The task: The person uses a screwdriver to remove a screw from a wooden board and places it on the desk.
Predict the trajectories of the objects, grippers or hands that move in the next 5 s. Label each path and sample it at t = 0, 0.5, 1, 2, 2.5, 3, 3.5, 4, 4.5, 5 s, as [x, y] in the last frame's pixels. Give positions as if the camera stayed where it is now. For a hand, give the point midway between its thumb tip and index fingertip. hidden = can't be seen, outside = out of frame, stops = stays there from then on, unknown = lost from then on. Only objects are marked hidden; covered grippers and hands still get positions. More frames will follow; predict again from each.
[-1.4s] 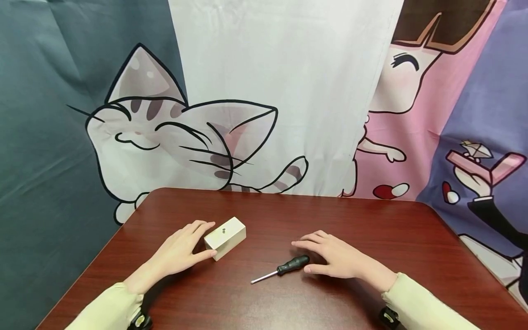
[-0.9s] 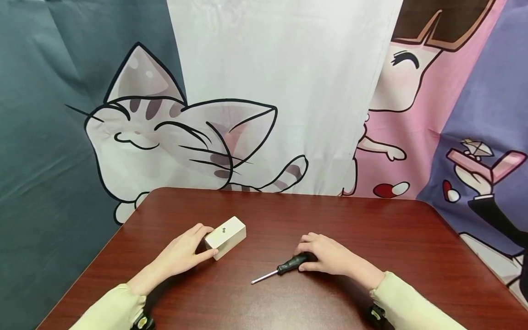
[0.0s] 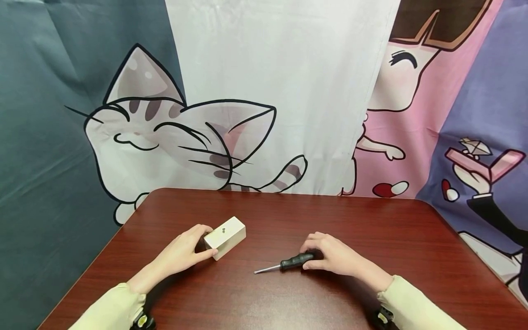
pale wooden block: [225, 237] [229, 239] [236, 241] [251, 245] [260, 247] [266, 250] [272, 253] [279, 257] [283, 258] [289, 260]
black-handled screwdriver: [286, 264] [289, 256] [291, 250] [296, 246] [299, 243] [299, 231] [296, 222] [292, 220] [294, 220] [298, 223]
small metal screw: [224, 230] [227, 231] [234, 233] [250, 238] [258, 240] [265, 242] [270, 246] [278, 249] [282, 251] [287, 253]
left hand: [214, 243] [217, 245] [223, 245] [237, 246] [244, 248] [251, 250] [257, 253] [265, 256] [268, 257] [274, 259]
right hand: [301, 264] [302, 256] [300, 247] [298, 239] [299, 232] [300, 218] [298, 208] stops

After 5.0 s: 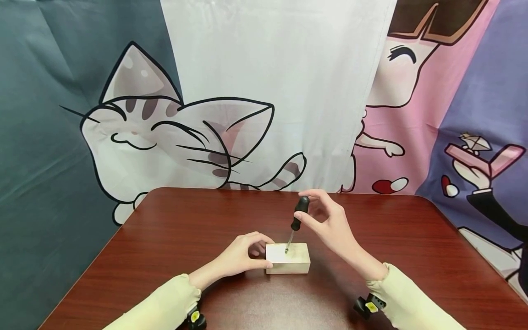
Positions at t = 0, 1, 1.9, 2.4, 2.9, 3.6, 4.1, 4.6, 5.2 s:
black-handled screwdriver: [297, 222] [301, 226] stops
right hand: [297, 206] [301, 210] [306, 213] [303, 212] [302, 213] [302, 209] [300, 210] [305, 214] [307, 211]

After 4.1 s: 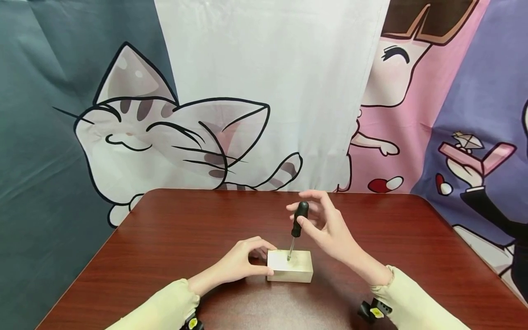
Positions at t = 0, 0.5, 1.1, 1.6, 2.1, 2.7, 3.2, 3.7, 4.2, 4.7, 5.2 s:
right hand: [296, 210] [301, 213] [303, 211] [307, 213] [303, 213] [302, 215] [302, 212] [297, 211] stops

